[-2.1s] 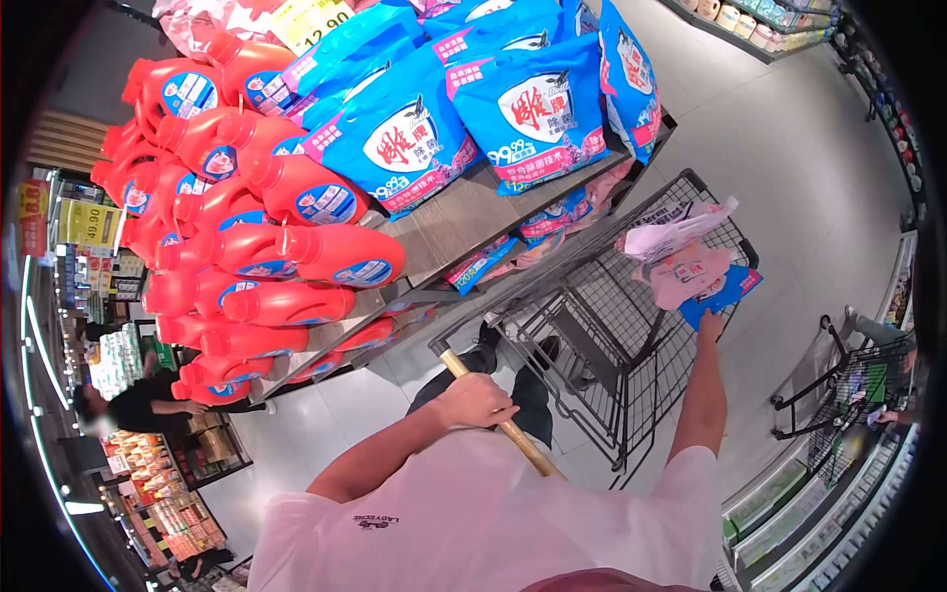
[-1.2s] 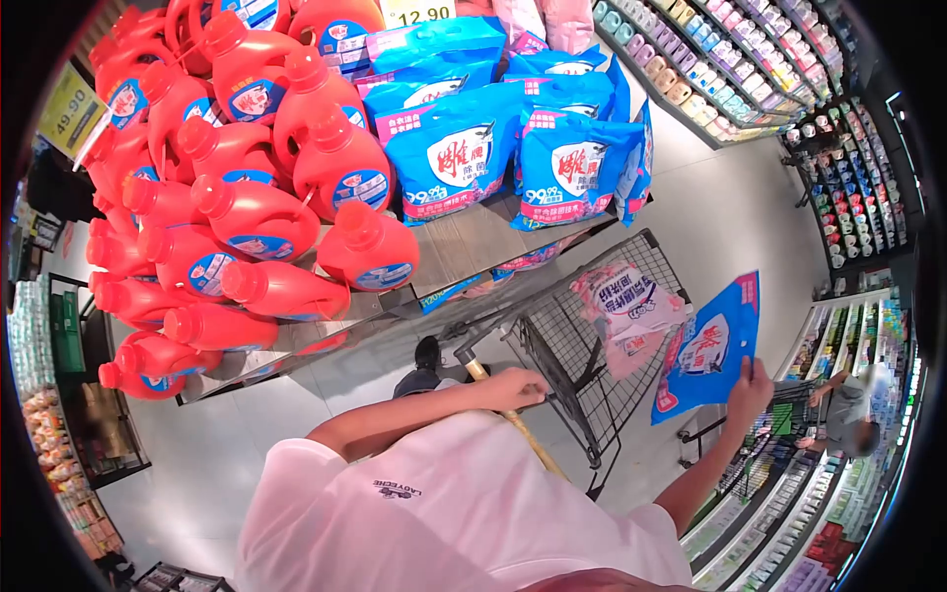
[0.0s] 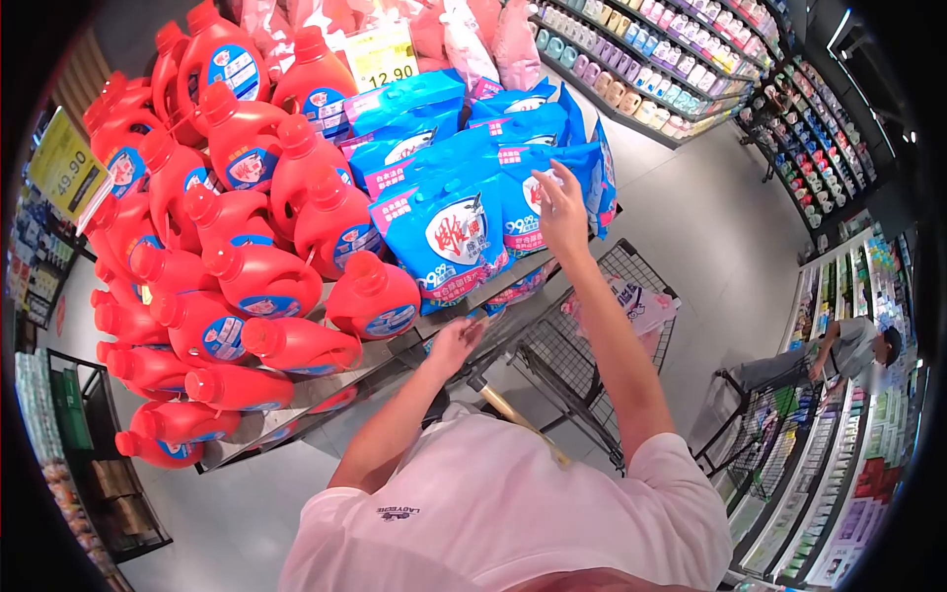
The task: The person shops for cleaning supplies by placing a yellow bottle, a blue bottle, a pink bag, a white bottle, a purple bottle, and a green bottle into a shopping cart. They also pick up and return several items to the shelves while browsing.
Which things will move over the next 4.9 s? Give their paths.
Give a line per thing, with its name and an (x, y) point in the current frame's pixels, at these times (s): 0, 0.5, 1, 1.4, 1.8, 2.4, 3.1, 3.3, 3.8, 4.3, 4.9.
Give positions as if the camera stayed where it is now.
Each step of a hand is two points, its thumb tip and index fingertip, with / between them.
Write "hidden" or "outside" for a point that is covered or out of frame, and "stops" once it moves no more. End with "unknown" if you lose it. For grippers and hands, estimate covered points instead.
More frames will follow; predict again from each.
black wire shopping cart: (580, 352) (612, 344) (648, 331) (667, 313) (680, 275) (687, 214) (681, 174) (687, 165) (689, 141) (663, 114) (612, 85)
left hand: (469, 323)/(471, 320) (506, 368)/(514, 358) (561, 345)/(570, 334) (611, 321)/(600, 319) (637, 288)/(622, 290) (666, 227)/(652, 233) (667, 193)/(658, 198) (671, 185)/(663, 190) (683, 170)/(676, 175) (656, 136)/(653, 141) (627, 97)/(623, 103)
right hand: (543, 197)/(537, 176) (627, 426)/(636, 416) (643, 427)/(648, 418) (666, 380)/(675, 373) (683, 342)/(690, 335) (703, 275)/(708, 266) (709, 225)/(708, 224) (713, 212)/(712, 210) (721, 182)/(719, 179) (695, 146)/(693, 144) (657, 104)/(655, 105)

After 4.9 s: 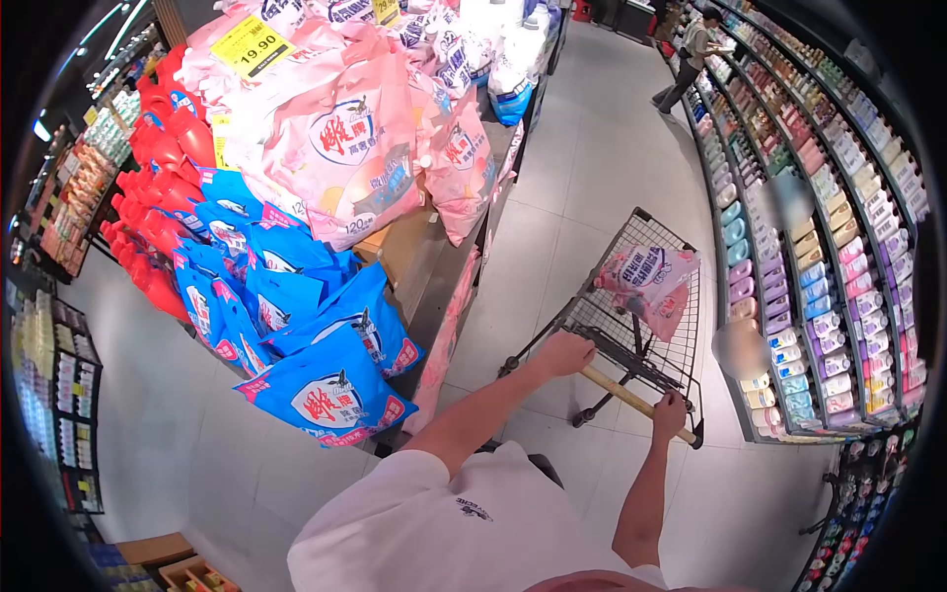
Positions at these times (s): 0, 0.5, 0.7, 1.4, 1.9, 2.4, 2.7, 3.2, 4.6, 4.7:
black wire shopping cart: (629, 314) (628, 288) (630, 275) (629, 257) (610, 254) (614, 259) (612, 260) (607, 266) stops
salmon pink detergent pouch: (669, 306) (669, 306) (669, 306) (649, 254) (636, 261) (646, 254) (667, 256) (727, 216) (654, 238) (634, 198)
left hand: (593, 352)/(581, 354) (605, 323)/(594, 328) (608, 325)/(597, 329) (592, 325)/(582, 326) (572, 318)/(562, 320) (575, 314)/(565, 316) (578, 314)/(568, 317) (583, 307)/(577, 303) unknown
right hand: (669, 395)/(668, 392) (661, 365)/(656, 365) (658, 359)/(659, 365) (651, 272)/(653, 262) (633, 273)/(634, 271) (653, 246)/(652, 242) (681, 247)/(680, 243) (742, 198)/(747, 186) (755, 167)/(765, 143) (722, 129)/(728, 108)

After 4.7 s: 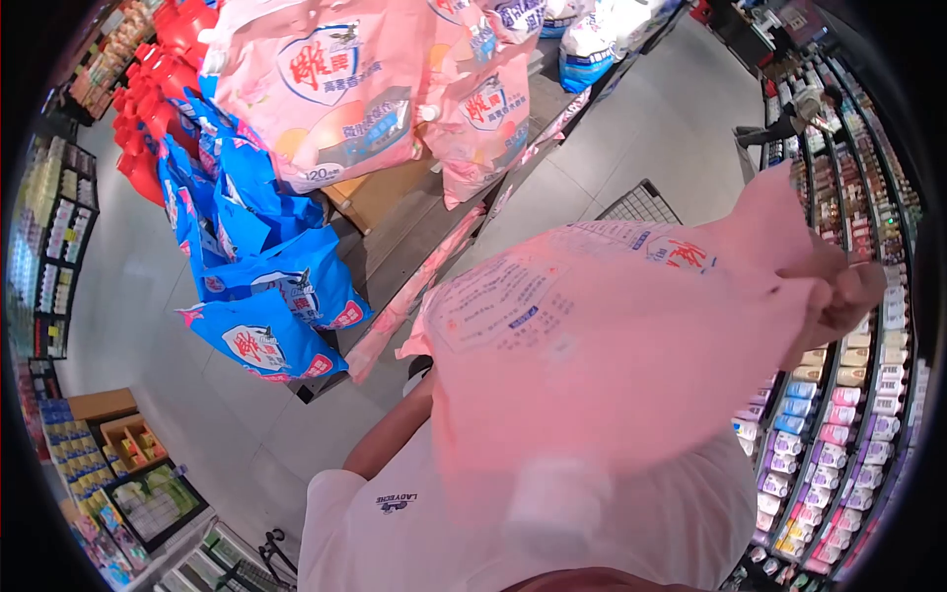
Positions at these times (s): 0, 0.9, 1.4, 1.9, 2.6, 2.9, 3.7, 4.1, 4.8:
black wire shopping cart: (636, 210) (636, 210) (636, 210) (636, 210) (726, 279) (741, 281) (754, 243) (740, 178) (752, 130)
salmon pink detergent pouch: (599, 340) (401, 207) (410, 205) (394, 212) (406, 206) stops
right hand: (801, 287)/(828, 262) (421, 144)/(409, 130) (616, 282)/(619, 264) (665, 375)/(675, 365) (639, 422)/(646, 419) (652, 413)/(656, 409) (707, 326)/(705, 328) (717, 291)/(716, 294) (748, 208)/(748, 204)

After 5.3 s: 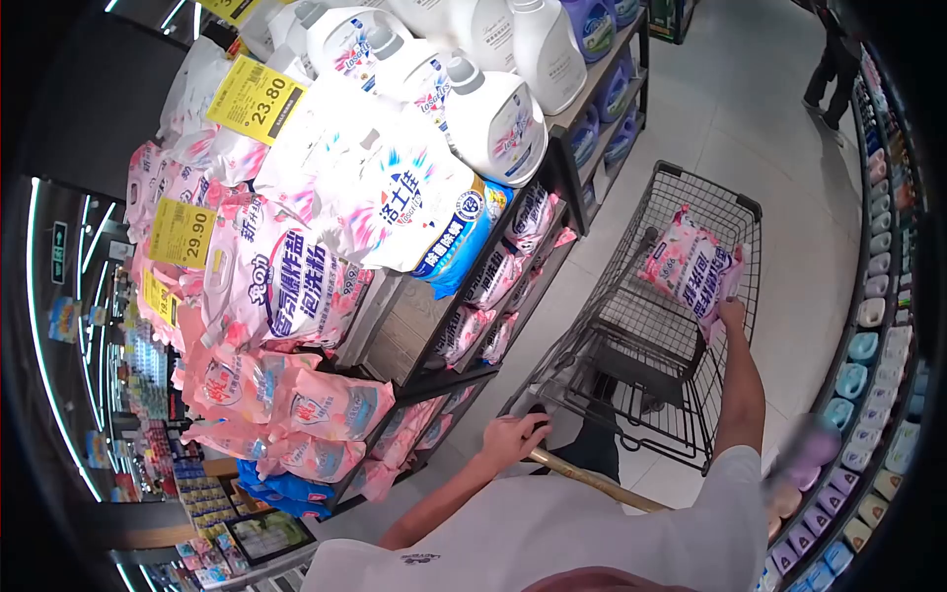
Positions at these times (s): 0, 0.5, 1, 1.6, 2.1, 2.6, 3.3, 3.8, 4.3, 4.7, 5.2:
black wire shopping cart: (658, 318) (659, 313) (660, 320) (655, 287) stops
pale pink pouch with purple lettering: (694, 271) (692, 265) (679, 246) (382, 372) (439, 295) (374, 310) (352, 322) (355, 316) (346, 319) (342, 320) (338, 328)
left hand: (549, 429)/(546, 420) (560, 425)/(552, 415) (574, 418)/(572, 399) (549, 378)/(543, 319) (466, 380)/(463, 344) (427, 362)/(424, 344) (413, 346)/(420, 339) (409, 354)/(416, 345) (410, 368)/(419, 362) (342, 363)/(331, 358) (341, 359)/(340, 355)
right hand: (721, 302)/(727, 298) (718, 281)/(719, 270) (698, 202)/(693, 177) (373, 192)/(365, 7) (274, 310)/(276, 284) (253, 325)/(253, 309) (263, 312)/(252, 307) (360, 289)/(375, 259) (396, 299)/(405, 278) (412, 311)/(433, 292) (409, 312)/(429, 288)

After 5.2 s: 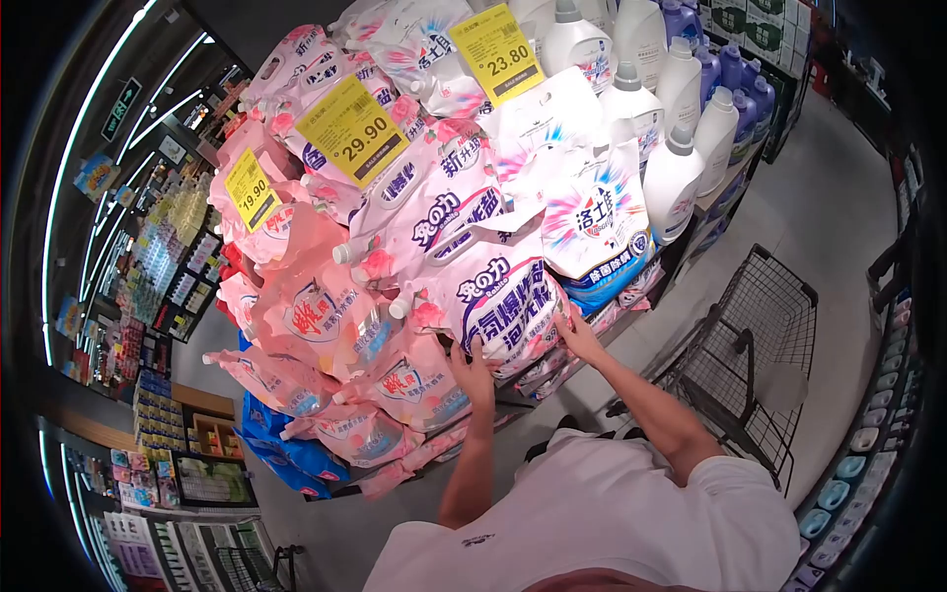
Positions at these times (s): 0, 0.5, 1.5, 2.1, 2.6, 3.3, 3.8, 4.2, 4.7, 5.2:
black wire shopping cart: (732, 363) (732, 363) (778, 329) (796, 288) (805, 240) (815, 196) (818, 179) (819, 175) (816, 169) (810, 131)
pale pink pouch with purple lettering: (491, 306) (513, 295) stops
left hand: (478, 338)/(468, 335) (551, 377)/(527, 358) (729, 366)/(737, 347) (770, 298)/(762, 284) (785, 233)/(776, 226) (797, 196)/(788, 195) (809, 181)/(802, 182) (813, 183)/(806, 187) (784, 153)/(785, 141) (731, 102)/(711, 93)
right hand: (555, 318)/(567, 303) (629, 349)/(629, 334) (793, 424)/(802, 420) (816, 347)/(824, 343) (824, 301)/(835, 293) (839, 255)/(846, 249) (848, 233)/(853, 225) (852, 228)/(855, 219) (860, 184)/(865, 181) (747, 113)/(740, 91)

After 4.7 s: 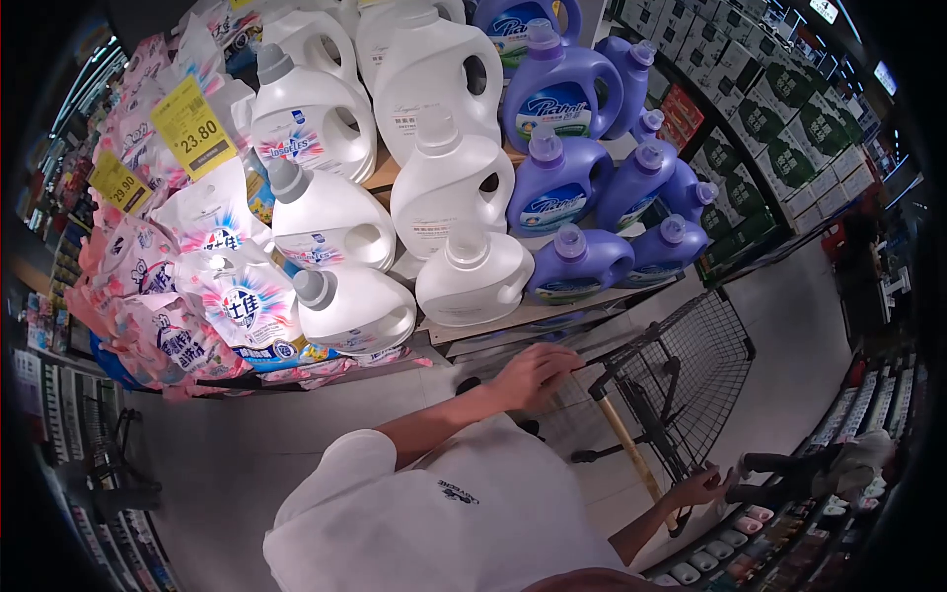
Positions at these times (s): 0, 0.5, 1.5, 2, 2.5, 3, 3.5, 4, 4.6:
black wire shopping cart: (673, 392) (660, 372) (660, 372) (660, 372) (660, 372) (660, 372) (660, 372) (660, 372) (702, 355)
white detergent jug with clear cap: (473, 277) (475, 277) (477, 323) (477, 324) (472, 332) (484, 312) (569, 337) (625, 383) (739, 412)
left hand: (564, 373)/(578, 361) (494, 255)/(463, 224) (498, 319)/(480, 293) (497, 322)/(479, 296) (472, 363)/(445, 323) (424, 348)/(415, 339) (480, 328)/(509, 319) (549, 308)/(578, 333) (623, 387)/(633, 362)
right hand: (717, 466)/(731, 466) (533, 282)/(542, 243) (505, 320)/(517, 307) (507, 326)/(519, 313) (504, 368)/(491, 352) (478, 344)/(486, 336) (612, 373)/(615, 346) (704, 418)/(675, 437) (770, 395)/(762, 407)

